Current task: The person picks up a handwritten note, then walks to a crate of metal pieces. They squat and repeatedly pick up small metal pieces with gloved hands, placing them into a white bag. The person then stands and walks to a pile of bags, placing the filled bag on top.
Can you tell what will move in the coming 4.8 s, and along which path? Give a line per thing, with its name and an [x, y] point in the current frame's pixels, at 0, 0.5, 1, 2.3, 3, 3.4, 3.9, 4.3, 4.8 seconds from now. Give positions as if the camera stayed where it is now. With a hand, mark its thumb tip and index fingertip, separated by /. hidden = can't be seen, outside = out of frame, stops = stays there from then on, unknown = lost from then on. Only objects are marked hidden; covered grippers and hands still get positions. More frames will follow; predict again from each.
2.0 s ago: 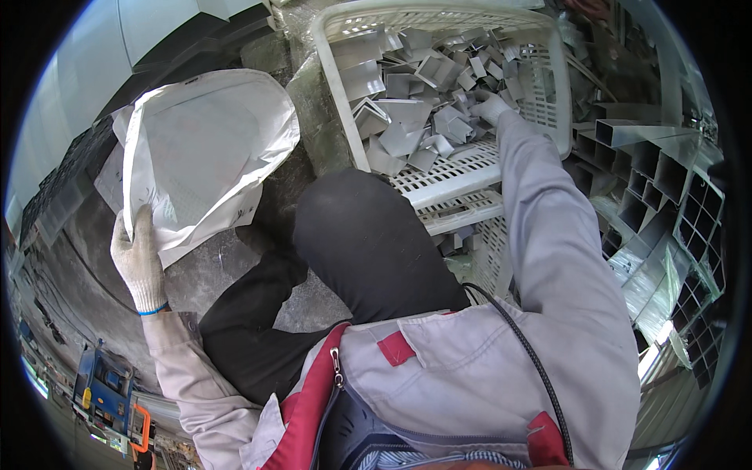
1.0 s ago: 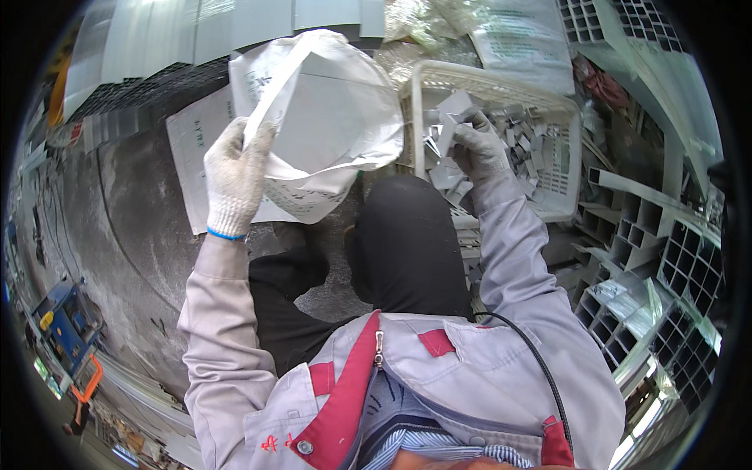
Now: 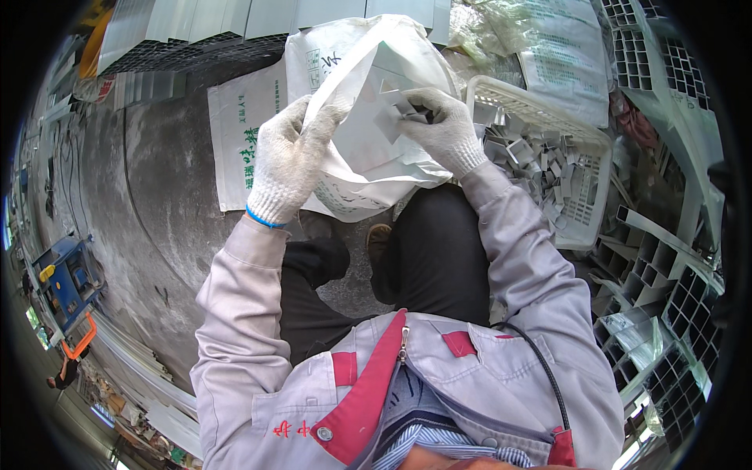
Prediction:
white woven sack: [367, 117] [386, 107] [381, 116] [379, 117] [386, 114] [386, 114] [383, 112] stops
handful of aluminum angle pieces: hidden hidden hidden [549, 181] [526, 154] hidden hidden hidden hidden
left hand: [340, 104]/[341, 104] [330, 108]/[327, 102] [314, 110]/[312, 106] [309, 111]/[301, 105] [324, 112]/[325, 108] [328, 115]/[330, 109] [324, 115]/[319, 109] [323, 113]/[316, 109] [315, 111]/[308, 103]
right hand: [399, 122]/[397, 101] [397, 140]/[386, 118] [527, 189]/[533, 182] [542, 178]/[543, 178] [528, 160]/[541, 146] [458, 151]/[459, 137] [517, 174]/[520, 169] [555, 170]/[551, 172] [534, 187]/[538, 185]

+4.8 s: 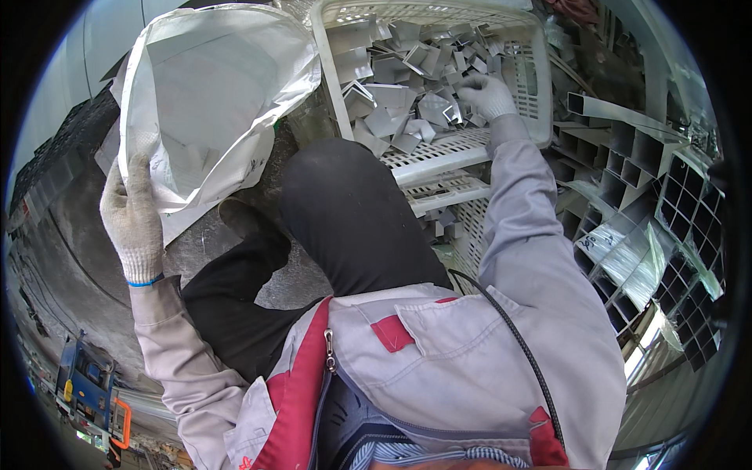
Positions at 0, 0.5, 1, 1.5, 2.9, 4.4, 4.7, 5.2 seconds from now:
handful of aluminum angle pieces: hidden [452, 112] [438, 54] hidden hidden hidden hidden hidden
left hand: [141, 152]/[142, 141] [141, 152]/[143, 142] [147, 142]/[154, 133] [145, 146]/[150, 140] [146, 148]/[147, 140] [155, 140]/[164, 137] [149, 148]/[153, 137] [150, 146]/[155, 135]
right hand: [455, 93]/[462, 89] [444, 118]/[452, 108] [430, 65]/[436, 44] [433, 102]/[438, 88] [453, 120]/[457, 98] [320, 79]/[312, 19] [443, 57]/[456, 47] [442, 91]/[440, 80]

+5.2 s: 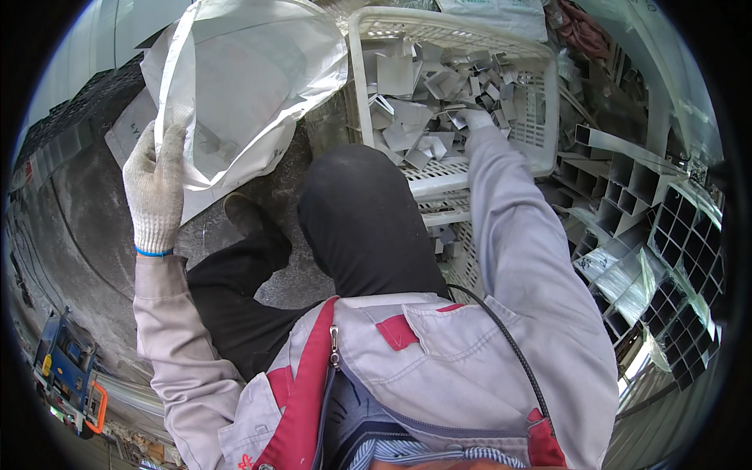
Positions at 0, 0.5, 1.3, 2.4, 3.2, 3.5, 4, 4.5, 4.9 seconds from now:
white woven sack: [244, 89] [244, 88] [225, 87] [244, 84] [248, 82] [250, 81] [247, 82] [220, 92] [212, 91]
handful of aluminum angle pieces: hidden [481, 112] [369, 49] hidden hidden hidden hidden hidden hidden
handful of aluminum angle pieces: hidden hidden hidden hidden [477, 93] [490, 98] [490, 81] [361, 29] [276, 36]
left hand: [177, 123]/[181, 114] [178, 120]/[184, 117] [195, 119]/[199, 117] [185, 122]/[191, 121] [188, 122]/[186, 115] [191, 122]/[193, 116] [195, 119]/[198, 116] [213, 122]/[210, 116] [208, 119]/[205, 114]
right hand: [454, 114]/[453, 103] [484, 106]/[484, 103] [380, 38]/[350, 28] [476, 69]/[480, 62] [458, 102]/[473, 90] [474, 105]/[489, 94] [491, 89]/[489, 79] [376, 45]/[348, 13] [269, 64]/[274, 23]

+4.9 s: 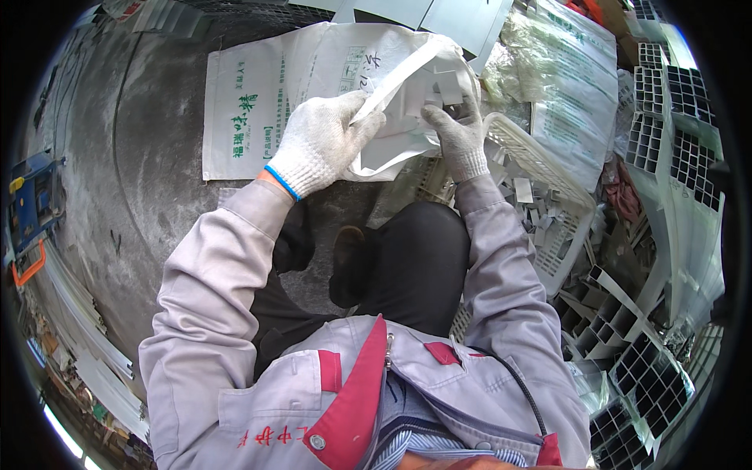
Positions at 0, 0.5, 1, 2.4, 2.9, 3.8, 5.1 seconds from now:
handful of aluminum angle pieces: [439, 93] [437, 112] [442, 125] hidden [519, 175] hidden hidden
handful of aluminum angle pieces: hidden hidden hidden hidden hidden [514, 228] [537, 229]
left hand: [380, 118]/[369, 110] [381, 109]/[370, 105] [381, 110]/[371, 103] [386, 111]/[370, 107] [379, 101]/[364, 99] [360, 101]/[351, 92] [368, 109]/[358, 103]
right hand: [424, 110]/[442, 81] [456, 102]/[446, 85] [470, 121]/[445, 96] [393, 125]/[385, 89] [537, 177]/[531, 143] [509, 226]/[525, 225] [534, 230]/[540, 221]

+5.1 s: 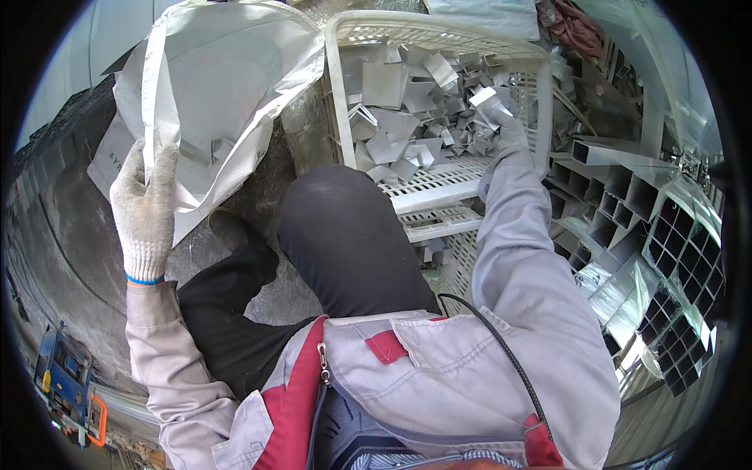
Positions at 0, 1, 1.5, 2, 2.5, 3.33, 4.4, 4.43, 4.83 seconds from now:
white woven sack: [217, 100] [166, 108] [177, 100] [175, 100] [173, 105] [168, 109] [200, 116] [201, 114] [211, 105]
handful of aluminum angle pieces: [490, 107] [276, 60] [258, 78] [290, 57] [241, 79] [278, 83] hidden hidden hidden
left hand: [170, 145]/[171, 138] [266, 134]/[210, 88] [231, 123]/[213, 99] [195, 131]/[161, 104] [233, 122]/[195, 74] [189, 117]/[161, 107] [227, 166]/[200, 118] [225, 167]/[200, 118] [237, 163]/[221, 119]
right hand: [486, 110]/[489, 95] [283, 86]/[267, 39] [273, 72]/[257, 45] [285, 61]/[277, 41] [248, 104]/[260, 72] [270, 70]/[263, 57] [495, 93]/[511, 79] [493, 90]/[509, 75] [482, 72]/[497, 66]

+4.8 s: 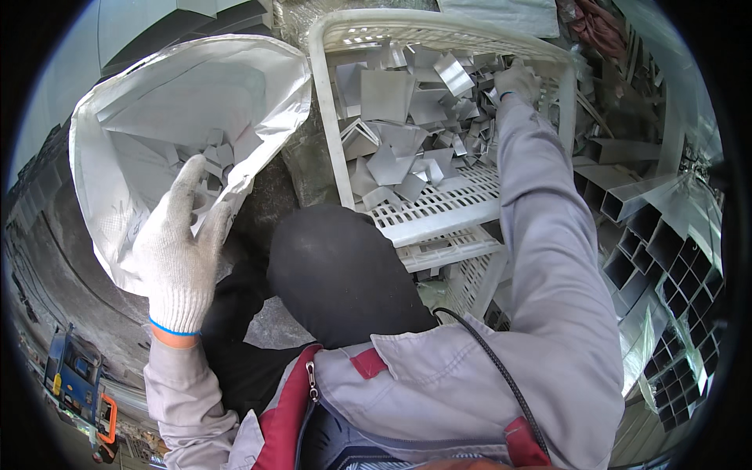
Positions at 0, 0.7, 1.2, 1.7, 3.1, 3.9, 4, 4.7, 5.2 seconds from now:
white woven sack: [182, 143] [167, 165] [164, 163] [178, 145] [179, 140] [141, 161] [138, 163] [145, 156] [140, 163]
handful of aluminum angle pieces: hidden [498, 131] [508, 103] [171, 162] hidden hidden hidden hidden hidden
handful of aluminum angle pieces: hidden hidden hidden hidden [507, 103] [252, 118] [258, 117] [254, 122] [213, 149]
left hand: [218, 206]/[195, 159] [213, 224]/[194, 181] [209, 241]/[187, 197] [229, 234]/[236, 220] [232, 223]/[222, 198] [159, 162]/[151, 141] [168, 167]/[148, 141] [176, 169]/[141, 124] [169, 174]/[137, 135]
right hand: [497, 72]/[514, 65] [502, 117]/[505, 116] [503, 105]/[506, 97] [247, 152]/[233, 132] [512, 117]/[509, 93] [253, 122]/[249, 90] [266, 120]/[252, 82] [243, 97]/[227, 94] [154, 140]/[175, 82]

